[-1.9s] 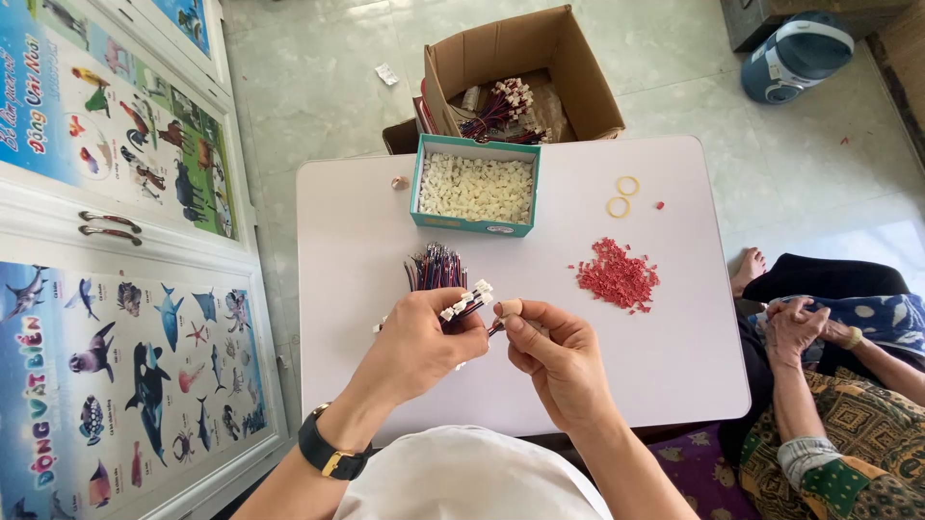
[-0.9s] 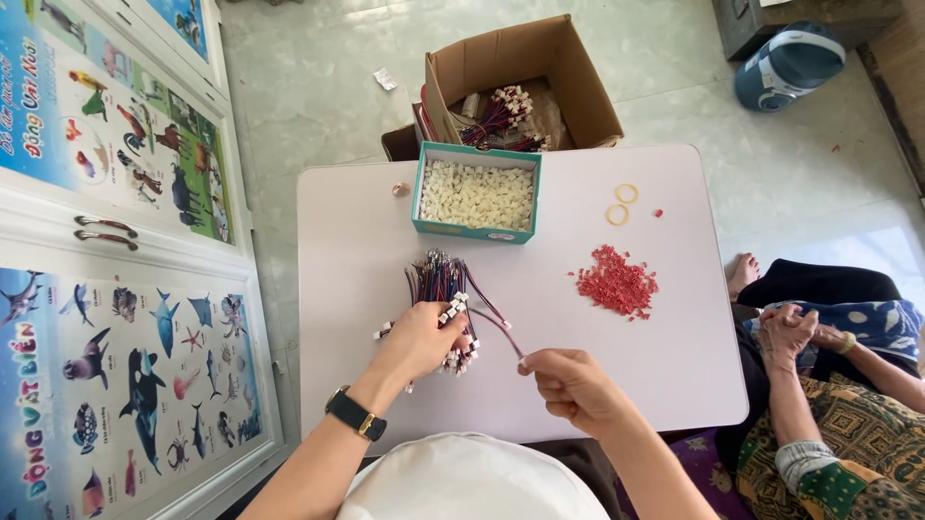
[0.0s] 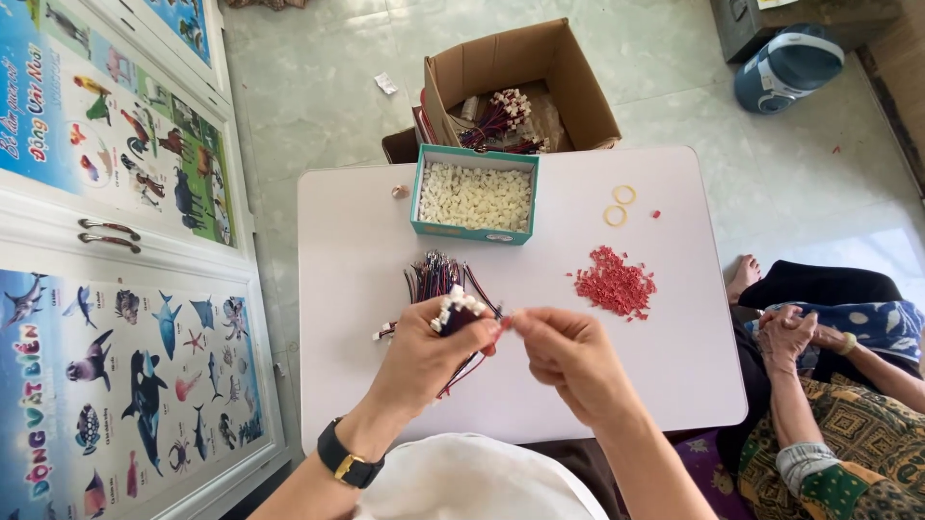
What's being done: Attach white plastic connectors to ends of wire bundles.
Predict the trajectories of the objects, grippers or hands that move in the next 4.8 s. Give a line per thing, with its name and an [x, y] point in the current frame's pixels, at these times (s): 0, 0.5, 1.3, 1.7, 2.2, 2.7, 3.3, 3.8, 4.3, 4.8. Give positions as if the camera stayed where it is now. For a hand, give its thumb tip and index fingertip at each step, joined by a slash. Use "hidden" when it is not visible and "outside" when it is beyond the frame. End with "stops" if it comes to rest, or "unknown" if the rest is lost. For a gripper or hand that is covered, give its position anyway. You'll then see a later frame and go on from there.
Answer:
bundle of wires with white connectors: [457, 315] [459, 322] [465, 330] [472, 328] [472, 329] [468, 352] [468, 336] [459, 326] [419, 317] [450, 316]
red and blue wire lead: [474, 361] [474, 368] [464, 385] [473, 386] [472, 384] [496, 334] [495, 336] hidden hidden hidden
left hand: [492, 324]/[493, 332] [494, 332]/[501, 340] [491, 348]/[489, 362] [499, 348]/[497, 362] [493, 350]/[482, 364] [502, 362]/[486, 333] [486, 341]/[474, 336] [474, 329]/[465, 323] [451, 308]/[452, 330] [489, 326]/[484, 329]
right hand: [525, 319]/[510, 330] [523, 309]/[506, 318] [533, 315]/[518, 324] [528, 331]/[519, 331] [522, 342]/[514, 329] [523, 326]/[514, 319] [518, 330]/[506, 320] [529, 319]/[513, 317] [506, 333]/[507, 338] [503, 336]/[498, 340]

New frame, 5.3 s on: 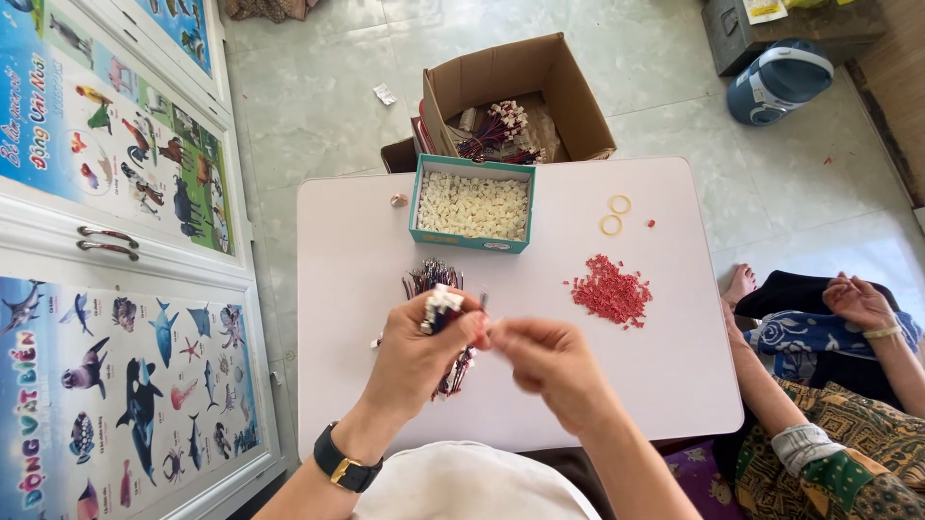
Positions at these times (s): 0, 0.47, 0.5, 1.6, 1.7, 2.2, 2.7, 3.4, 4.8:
bundle of wires with white connectors: [439, 311] [454, 326] [453, 326] [458, 330] [461, 331] [471, 337] [471, 335] [463, 333] [458, 327]
red and blue wire lead: [481, 318] [488, 351] [489, 351] [460, 378] [463, 377] [478, 383] [491, 370] [467, 380] [489, 346]
handful of small white plastic connectors: hidden hidden hidden [540, 351] [542, 354] [550, 369] hidden hidden hidden
left hand: [478, 317]/[484, 317] [491, 332]/[488, 344] [489, 330]/[484, 344] [489, 341]/[487, 358] [491, 342]/[488, 360] [499, 352]/[492, 372] [494, 350]/[486, 370] [491, 347]/[495, 357] [484, 333]/[479, 337]
right hand: [503, 335]/[489, 339] [526, 304]/[506, 311] [526, 304]/[505, 311] [533, 317]/[512, 303] [539, 312]/[517, 320] [536, 328]/[520, 339] [532, 336]/[512, 327] [513, 346]/[502, 336] [512, 340]/[500, 329]

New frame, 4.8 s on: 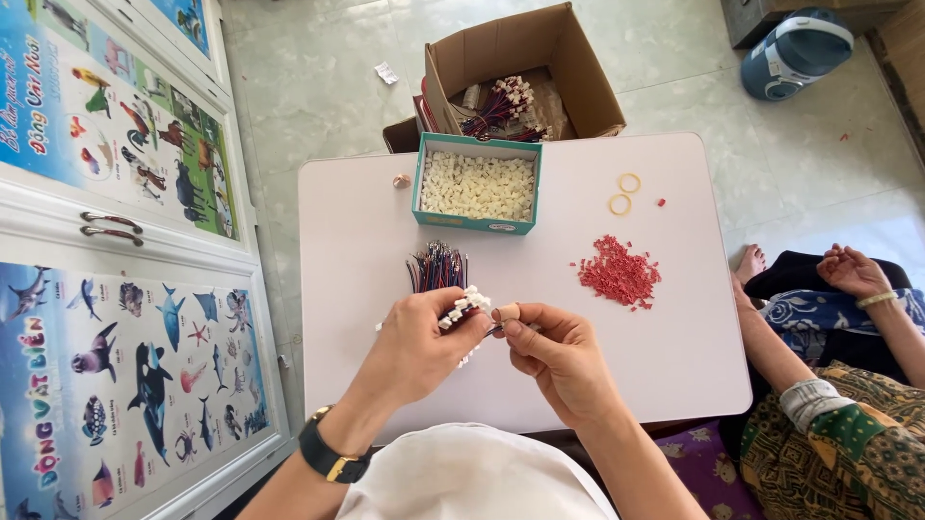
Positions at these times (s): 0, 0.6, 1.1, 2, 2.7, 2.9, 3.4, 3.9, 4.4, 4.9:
bundle of wires with white connectors: [460, 312] [447, 318] [394, 287] [454, 312] [444, 305] [449, 311] [448, 306] [461, 317] stops
red and blue wire lead: hidden hidden [467, 301] [497, 290] [474, 339] [484, 342] [487, 324] [493, 343] stops
handful of small white plastic connectors: hidden hidden hidden hidden hidden hidden [538, 336] [549, 353] hidden hidden
left hand: [486, 318]/[480, 322] [473, 328]/[466, 337] [420, 277]/[425, 295] [491, 320]/[491, 330] [481, 311]/[484, 311] [488, 318]/[492, 320] [479, 315]/[480, 323] [486, 330]/[482, 341] stops
right hand: [514, 326]/[502, 315] [492, 330]/[481, 324] [481, 338]/[492, 331] [510, 340]/[502, 345] [517, 315]/[501, 318] [521, 304]/[505, 306] [534, 324]/[507, 294] [526, 320]/[511, 306] [531, 319]/[515, 310] [532, 323]/[524, 311]

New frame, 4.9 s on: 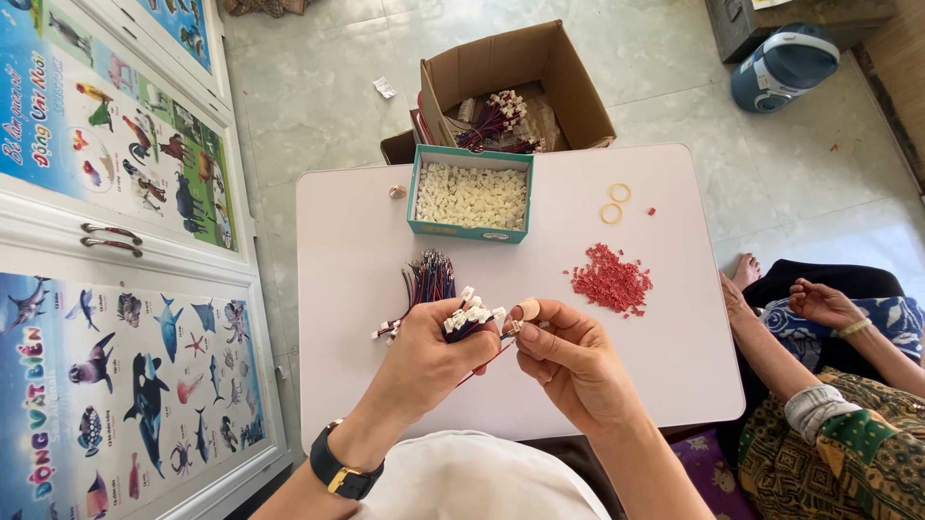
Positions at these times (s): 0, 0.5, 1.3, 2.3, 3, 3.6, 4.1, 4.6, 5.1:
bundle of wires with white connectors: [465, 321] [469, 321] [463, 328] [394, 312] [451, 326] [421, 287] [458, 329] [463, 327] [459, 321]
red and blue wire lead: [496, 354] [502, 346] [468, 379] hidden hidden hidden hidden hidden hidden
red and blue wire lead: hidden hidden hidden hidden [487, 303] [473, 321] [475, 371] [495, 334] [462, 375]
left hand: [492, 336]/[488, 348] [488, 340]/[475, 350] [491, 346]/[480, 352] [416, 286]/[423, 300] [481, 334]/[475, 347] [448, 290]/[454, 306] [492, 341]/[493, 348] [490, 338]/[479, 345] [492, 337]/[494, 350]
right hand: [531, 328]/[524, 316] [528, 335]/[521, 319] [526, 331]/[517, 318] [481, 334]/[487, 337] [508, 346]/[509, 356] [474, 370]/[466, 379] [527, 306]/[511, 315] [522, 312]/[511, 317] [544, 322]/[502, 302]

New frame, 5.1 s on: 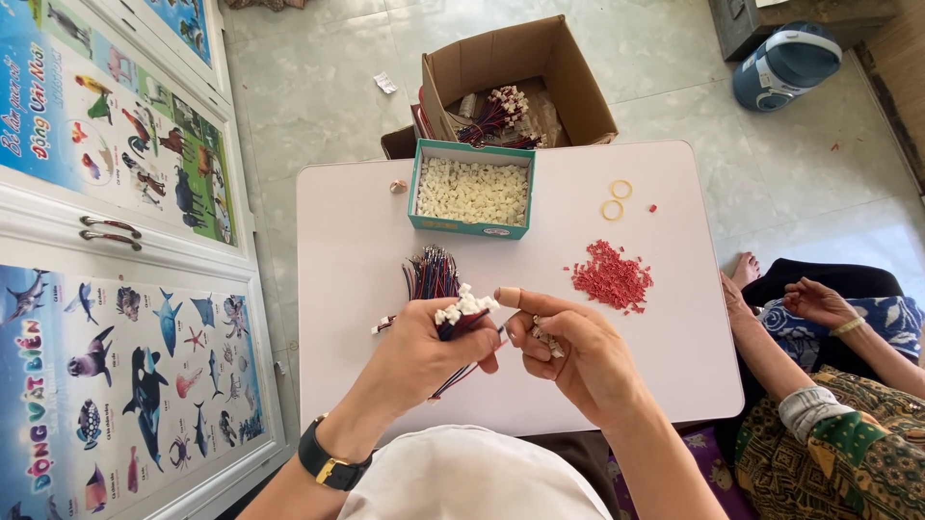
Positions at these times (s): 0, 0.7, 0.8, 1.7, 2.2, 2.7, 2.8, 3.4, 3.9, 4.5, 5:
bundle of wires with white connectors: [460, 316] [465, 320] [469, 323] [473, 321] [467, 319] [462, 323] [463, 324] [461, 324] [406, 288] [461, 323] [445, 294]
red and blue wire lead: [462, 371] [481, 367] [483, 371] [494, 364] [494, 344] [477, 369] [480, 380] [459, 386] hidden hidden hidden
red and blue wire lead: hidden hidden hidden hidden hidden hidden hidden hidden [470, 311] [513, 303] [476, 290]
left hand: [493, 333]/[495, 345] [491, 343]/[488, 359] [496, 351]/[490, 366] [500, 348]/[498, 359] [496, 333]/[497, 347] [502, 349]/[497, 348] [501, 351]/[499, 350] [494, 350]/[486, 356] [427, 280]/[435, 299] [498, 339]/[499, 344] [469, 306]/[466, 317]
right hand: [544, 318]/[502, 298] [532, 330]/[517, 326] [531, 332]/[522, 333] [531, 320]/[519, 329] [522, 317]/[511, 331] [529, 319]/[516, 325] [524, 320]/[513, 325] [511, 325]/[505, 338] [487, 347]/[501, 335] [505, 352]/[492, 364] [474, 365]/[463, 358]

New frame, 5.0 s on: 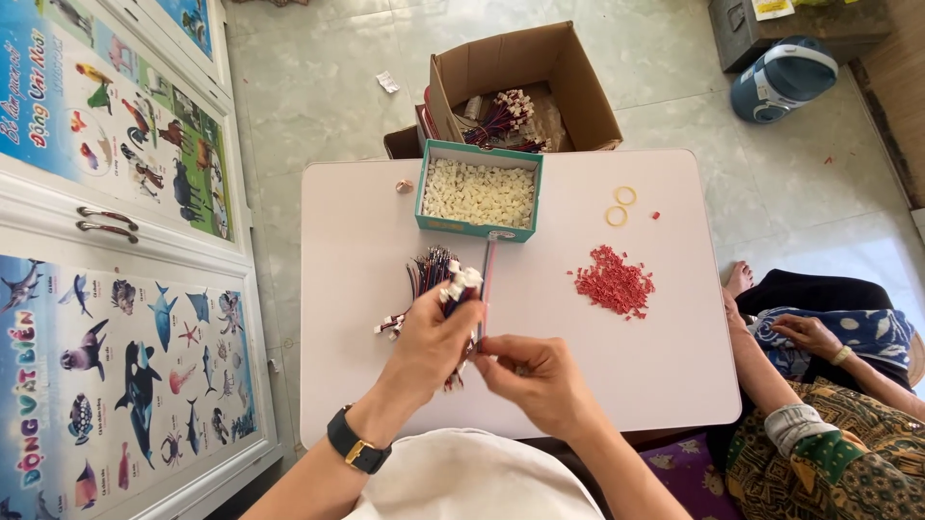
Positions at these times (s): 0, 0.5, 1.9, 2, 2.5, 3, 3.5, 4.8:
bundle of wires with white connectors: [455, 292] [458, 313] [430, 316] [432, 316] [448, 316] [453, 316] stops
red and blue wire lead: [486, 289] [471, 371] [442, 365] [444, 367] [457, 372] [465, 370] [463, 373] [458, 375]
left hand: [479, 305]/[476, 316] [491, 329]/[488, 330] [462, 331]/[459, 340] [463, 333]/[461, 343] [477, 334]/[472, 349] [481, 332]/[477, 347] [484, 335]/[476, 349] [490, 328]/[492, 337]
right hand: [482, 363]/[470, 356] [530, 328]/[515, 329] [512, 319]/[494, 301] [511, 319]/[493, 301] [517, 327]/[500, 317] [519, 328]/[504, 314] [520, 328]/[505, 314] [516, 330]/[500, 319]

